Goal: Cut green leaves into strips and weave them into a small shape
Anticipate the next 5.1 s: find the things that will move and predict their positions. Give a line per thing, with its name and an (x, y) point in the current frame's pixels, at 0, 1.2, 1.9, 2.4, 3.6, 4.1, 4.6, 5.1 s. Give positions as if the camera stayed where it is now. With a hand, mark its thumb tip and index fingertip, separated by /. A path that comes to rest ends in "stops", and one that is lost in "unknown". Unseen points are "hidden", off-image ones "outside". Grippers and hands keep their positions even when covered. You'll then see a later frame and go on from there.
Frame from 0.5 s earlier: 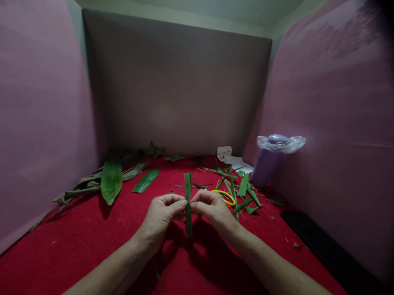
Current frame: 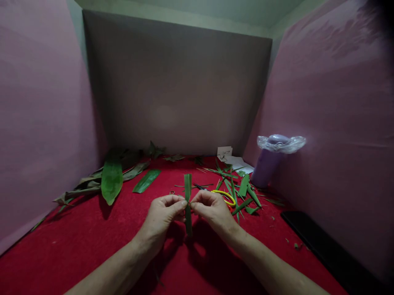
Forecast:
bundle of green leaf strips: (188, 204) (180, 208) (167, 196) (167, 199) (166, 200) (167, 202) (166, 203) (166, 199)
red and yellow scissors: (217, 193) (211, 193) (206, 210) (205, 210) (204, 212) (205, 213) (206, 213) (216, 189)
left hand: (190, 202)/(188, 206) (181, 202)/(179, 205) (169, 192)/(165, 193) (170, 194)/(166, 196) (170, 196)/(166, 198) (169, 197)/(166, 200) (170, 199)/(166, 200) (168, 194)/(165, 194)
right hand: (193, 205)/(195, 210) (220, 197)/(214, 191) (202, 219)/(195, 212) (201, 220)/(193, 209) (201, 218)/(191, 207) (203, 222)/(193, 209) (204, 225)/(194, 210) (219, 195)/(214, 186)

